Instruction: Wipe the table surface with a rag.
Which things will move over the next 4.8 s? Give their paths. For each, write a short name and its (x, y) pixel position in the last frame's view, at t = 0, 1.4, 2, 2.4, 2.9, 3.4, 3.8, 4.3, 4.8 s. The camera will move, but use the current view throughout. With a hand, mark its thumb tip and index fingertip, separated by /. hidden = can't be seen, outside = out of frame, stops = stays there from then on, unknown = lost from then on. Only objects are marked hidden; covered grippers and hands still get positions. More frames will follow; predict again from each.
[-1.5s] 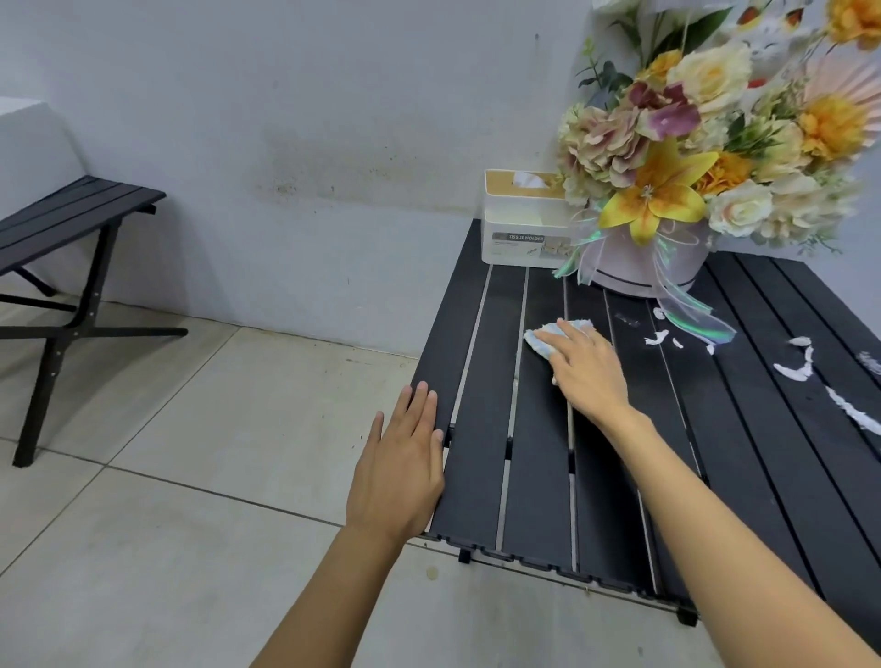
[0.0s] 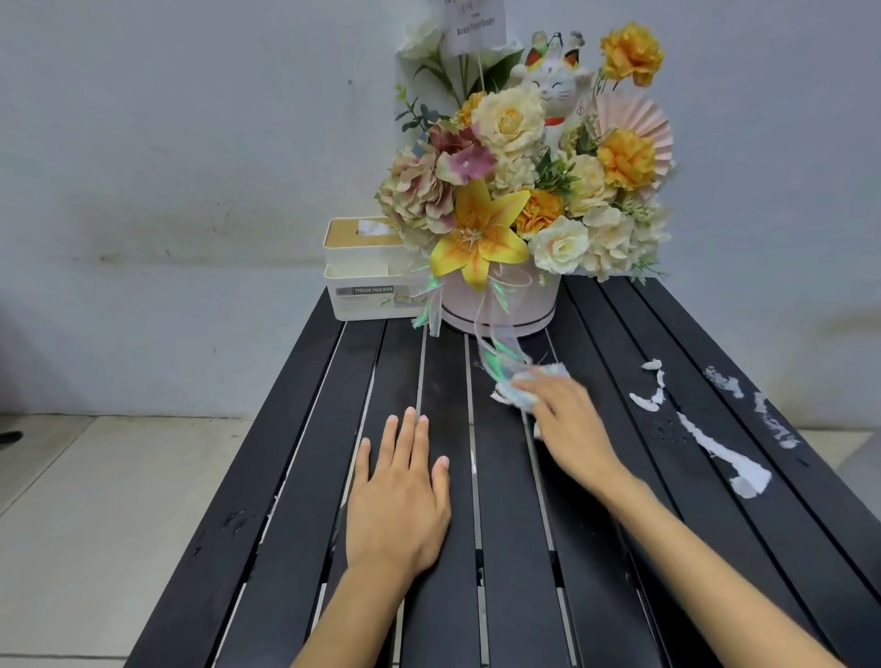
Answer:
light blue striped rag: (527, 386) (506, 377) (559, 352) (443, 343) (458, 359) (508, 370) (514, 465) (515, 359) (521, 429)
small white paper scrap: (437, 393) (437, 393) (437, 393) (437, 393) (437, 393) (437, 393) (505, 520) stops
small twisted white paper scrap: hidden (499, 441) (499, 441) (499, 441) (499, 441) (499, 441) (527, 512) (528, 523) (528, 523)
left hand: (436, 465)/(422, 398) (441, 463)/(422, 437) (436, 462)/(418, 438) (437, 464)/(420, 440) (442, 456)/(423, 407) (435, 463)/(419, 399) (439, 444)/(417, 397) stops
right hand: (534, 391)/(505, 392) (512, 384)/(487, 378) (579, 360)/(556, 335) (456, 338)/(433, 320) (472, 376)/(446, 365) (518, 373)/(484, 366) (542, 490)/(489, 480) (536, 361)/(505, 352) (552, 459)/(500, 436)

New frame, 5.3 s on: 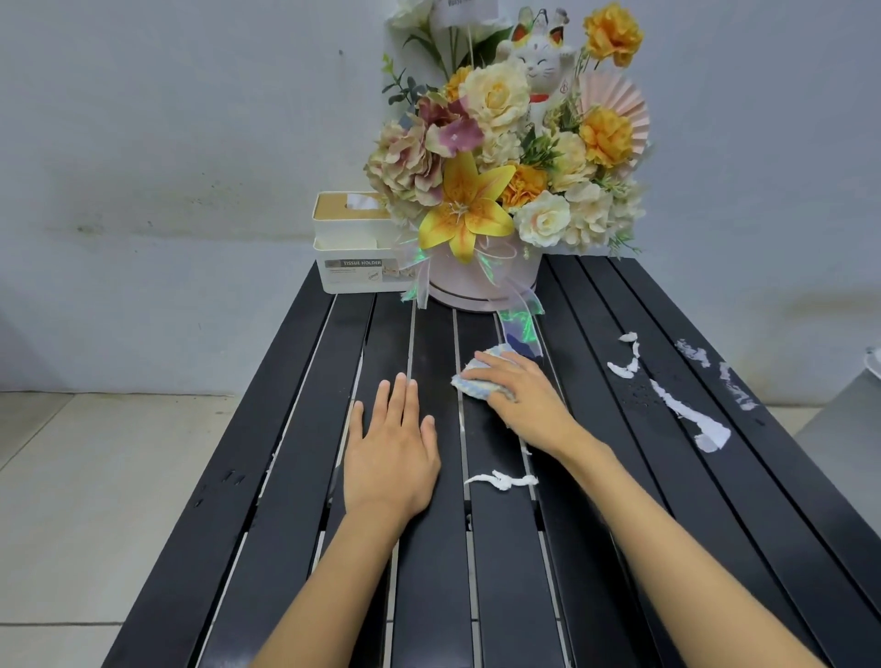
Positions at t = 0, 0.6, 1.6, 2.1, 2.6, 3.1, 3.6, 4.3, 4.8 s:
light blue striped rag: (480, 373) (507, 376) (522, 534) (505, 534) (517, 482) (547, 563) (497, 575) (762, 418) (705, 425)
long white paper strip: (697, 419) (697, 419) (697, 419) (697, 419) (697, 419) (697, 419) (697, 419) (697, 419) (707, 458)
left hand: (424, 408)/(405, 364) (422, 411)/(406, 367) (422, 522)/(407, 488) (423, 540)/(416, 457) (422, 543)/(417, 454) (425, 544)/(417, 455) (432, 540)/(418, 462) (570, 462)/(536, 409) (582, 451)/(545, 389)
right hand: (495, 388)/(461, 369) (523, 380)/(487, 365) (543, 538)/(491, 529) (538, 561)/(467, 551) (535, 492)/(489, 492) (543, 563)/(506, 540) (536, 616)/(460, 603) (794, 440)/(760, 406) (727, 439)/(684, 416)

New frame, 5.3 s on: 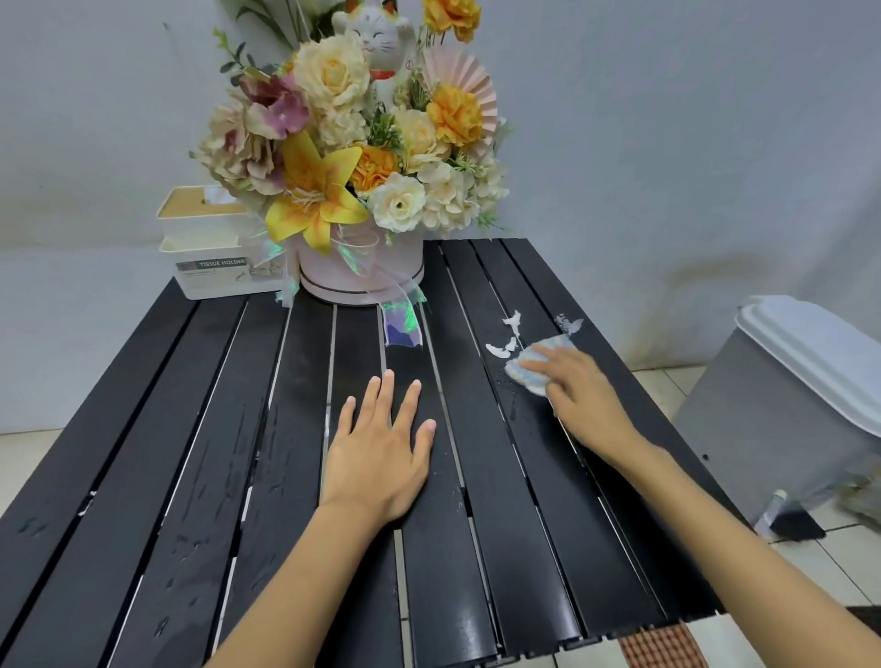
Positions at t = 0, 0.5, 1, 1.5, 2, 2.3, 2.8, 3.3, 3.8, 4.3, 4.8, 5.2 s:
light blue striped rag: (538, 365) (566, 325) (530, 362) (502, 317) (494, 333) (470, 380) (492, 334) (484, 323) (481, 397) (468, 374) (481, 423) (517, 528)
crumpled white paper scrap: (512, 321) (512, 321) (512, 321) (512, 321) (512, 321) (499, 417) (517, 454) (517, 454) (517, 454) (517, 454) (518, 479) (517, 662)
left hand: (426, 414)/(413, 365) (425, 407)/(414, 360) (423, 402)/(414, 357) (423, 403)/(414, 356) (422, 402)/(413, 358) (423, 402)/(413, 358) (422, 401)/(412, 357) (416, 400)/(408, 354) (414, 400)/(408, 355) (413, 399)/(407, 356) (372, 525)/(375, 430) (342, 548)/(344, 483)
right hand: (562, 384)/(522, 372) (588, 325)/(564, 313) (556, 364)/(515, 342) (502, 319)/(485, 320) (514, 332)/(481, 322) (497, 390)/(453, 390) (490, 346)/(470, 342) (500, 322)/(469, 310) (510, 396)/(460, 389) (492, 389)/(451, 361) (510, 435)/(458, 408) (535, 533)/(475, 487)

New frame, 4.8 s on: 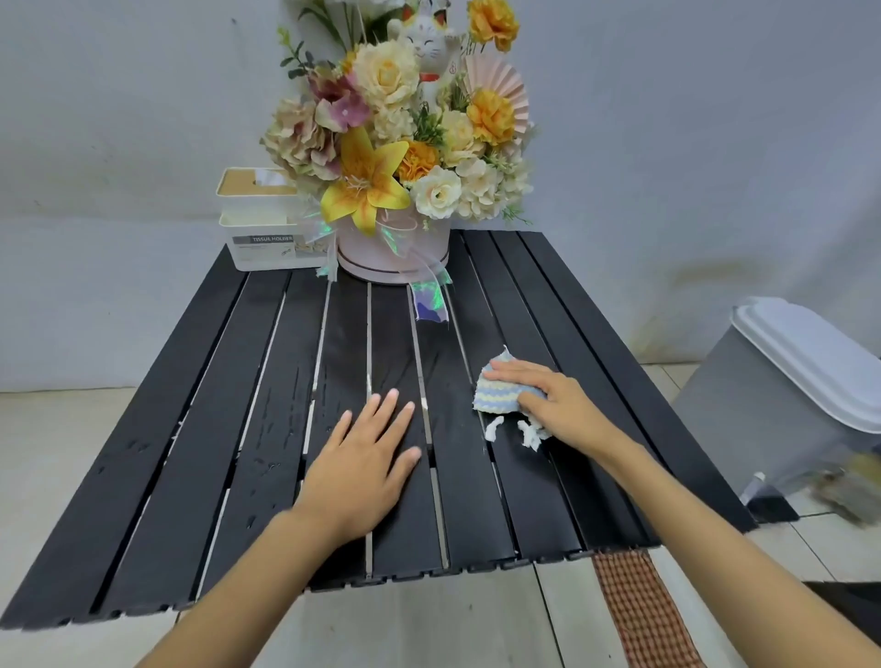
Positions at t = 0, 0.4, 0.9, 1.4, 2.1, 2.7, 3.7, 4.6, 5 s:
light blue striped rag: (502, 386) (535, 462) (483, 508) (488, 426) (435, 333) (506, 397) (428, 334) (406, 336) (393, 447)
crumpled white paper scrap: (531, 434) (530, 563) hidden hidden hidden hidden hidden hidden hidden
left hand: (423, 448)/(414, 385) (394, 470)/(387, 428) (379, 489)/(384, 413) (379, 489)/(384, 413) (370, 473)/(375, 405) (381, 463)/(375, 435) (380, 468)/(375, 430) (379, 458)/(376, 444) (322, 454)/(334, 414)
right hand: (526, 397)/(483, 373) (549, 466)/(501, 429) (515, 526)/(457, 500) (504, 456)/(468, 426) (444, 345)/(421, 332) (525, 415)/(490, 400) (430, 342)/(414, 331) (409, 339)/(392, 330) (423, 478)/(363, 462)

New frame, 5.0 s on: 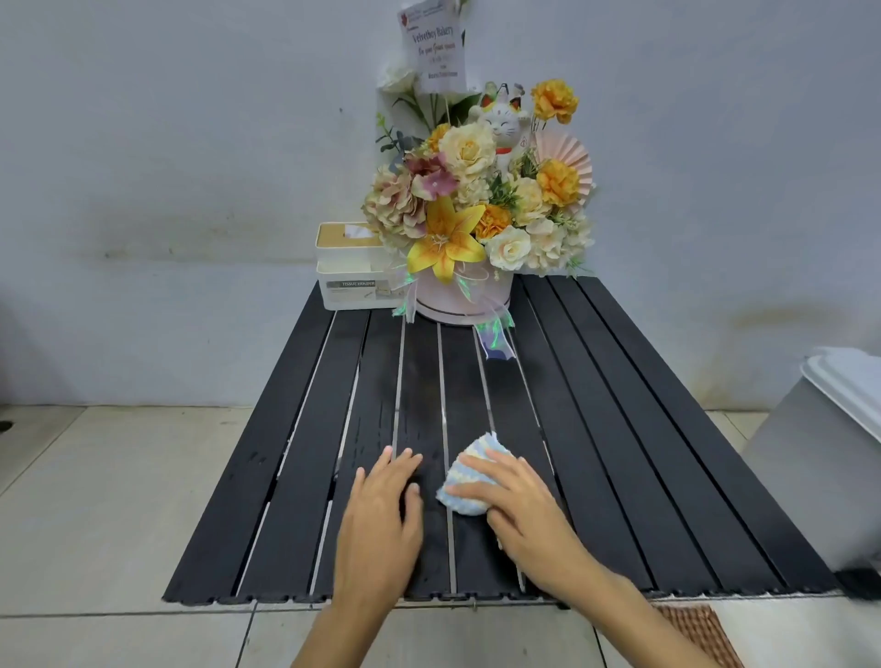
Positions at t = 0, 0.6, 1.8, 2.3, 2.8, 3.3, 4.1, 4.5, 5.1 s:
light blue striped rag: (472, 475) (457, 384) (356, 476) (345, 488) (507, 401) (550, 366) (545, 321) (543, 303) (553, 305)
left hand: (411, 476)/(420, 441) (294, 498)/(289, 439) (284, 498)/(288, 437) (296, 491)/(296, 449) (296, 494)/(294, 445) (481, 390)/(472, 359) (489, 357)/(478, 365) (496, 349)/(484, 320) (545, 329)/(540, 304)
right hand: (501, 505)/(443, 487) (461, 398)/(439, 381) (390, 496)/(335, 480) (370, 510)/(318, 499) (517, 417)/(494, 396) (562, 374)/(538, 359) (514, 278)/(522, 264) (537, 310)/(525, 298) (552, 310)/(544, 295)

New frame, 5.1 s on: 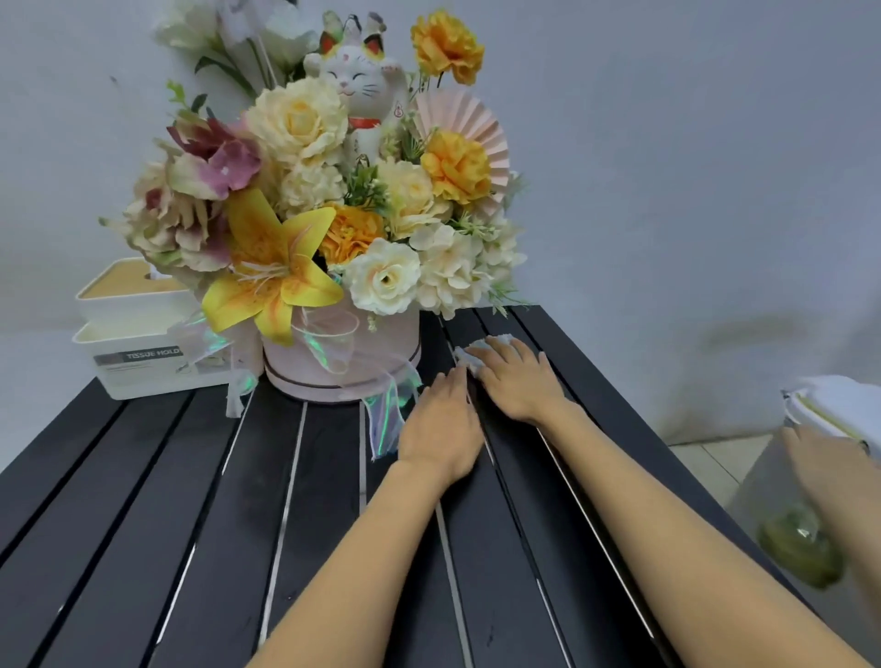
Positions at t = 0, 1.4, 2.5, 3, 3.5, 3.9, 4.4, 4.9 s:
light blue striped rag: (482, 353) (527, 314) (505, 344) (544, 392) (444, 491) (435, 380) (375, 518) (285, 629)
left hand: (469, 395)/(460, 355) (479, 389)/(464, 353) (478, 390)/(462, 356) (471, 459)/(467, 411) (205, 612)/(258, 532) (173, 629)/(239, 504) (171, 631)/(237, 501) (209, 578)/(225, 497)
right hand: (480, 360)/(469, 339) (521, 322)/(521, 311) (498, 357)/(498, 335) (537, 410)/(529, 382) (446, 534)/(417, 470) (421, 405)/(424, 372) (365, 557)/(339, 496) outside/(235, 607)

